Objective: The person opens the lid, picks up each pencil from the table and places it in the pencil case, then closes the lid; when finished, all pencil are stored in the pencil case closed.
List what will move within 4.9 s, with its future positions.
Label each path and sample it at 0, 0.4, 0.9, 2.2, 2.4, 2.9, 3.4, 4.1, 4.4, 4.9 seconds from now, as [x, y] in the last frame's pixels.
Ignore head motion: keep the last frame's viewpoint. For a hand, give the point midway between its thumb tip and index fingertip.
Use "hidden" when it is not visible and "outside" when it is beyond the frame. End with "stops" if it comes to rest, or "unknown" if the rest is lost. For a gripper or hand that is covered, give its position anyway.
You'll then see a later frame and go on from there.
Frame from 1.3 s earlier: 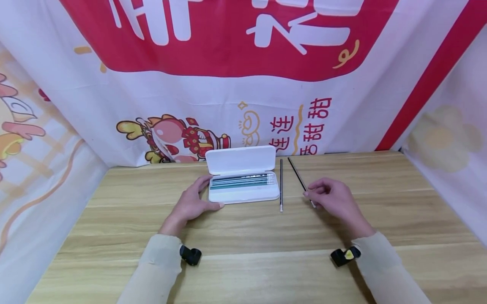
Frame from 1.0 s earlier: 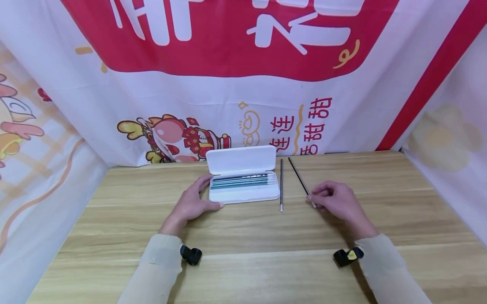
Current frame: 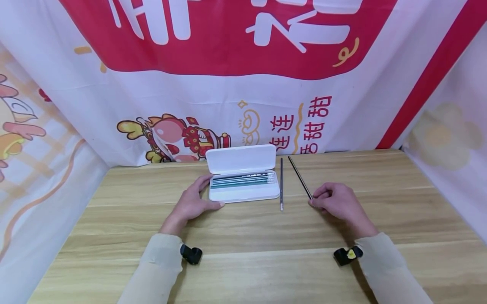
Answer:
dark pencil with eraser: [302, 182] [302, 181] [302, 182] [302, 179] [304, 173] [307, 165] [288, 157] [256, 177] [248, 177] [243, 178]
right hand: [308, 199] [308, 200] [307, 201] [309, 197] [311, 193] [313, 186] [301, 179] [281, 177] [273, 175] [266, 174]

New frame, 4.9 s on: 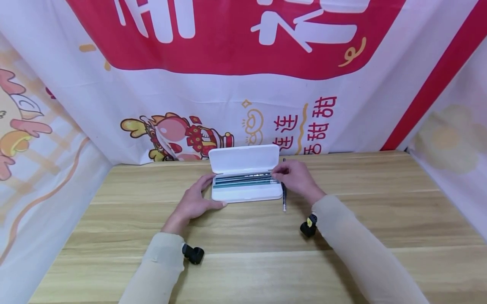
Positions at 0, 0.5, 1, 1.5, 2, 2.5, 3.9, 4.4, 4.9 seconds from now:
dark pencil with eraser: [285, 187] [285, 187] [285, 187] [285, 187] [285, 187] [285, 187] [293, 184] [297, 184] [300, 182]
right hand: [269, 175] [266, 176] [267, 176] [271, 175] [284, 181] [287, 192] [290, 200] [296, 200] [299, 200]

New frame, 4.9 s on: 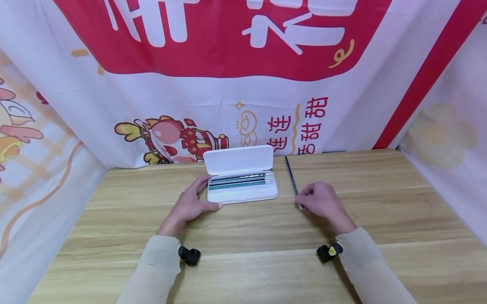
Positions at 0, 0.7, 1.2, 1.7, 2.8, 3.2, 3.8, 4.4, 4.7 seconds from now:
dark pencil with eraser: [293, 182] [301, 166] [293, 161] [264, 167] [239, 178] [239, 179] [239, 179] hidden hidden
right hand: [294, 199] [302, 184] [296, 183] [281, 185] [259, 174] [257, 175] [257, 176] [268, 164] [267, 155]

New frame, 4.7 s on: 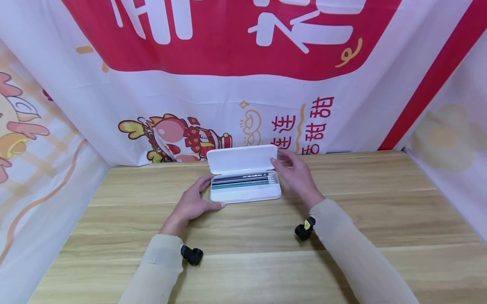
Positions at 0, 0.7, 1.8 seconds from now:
right hand: [271, 155] [272, 159] [267, 182]

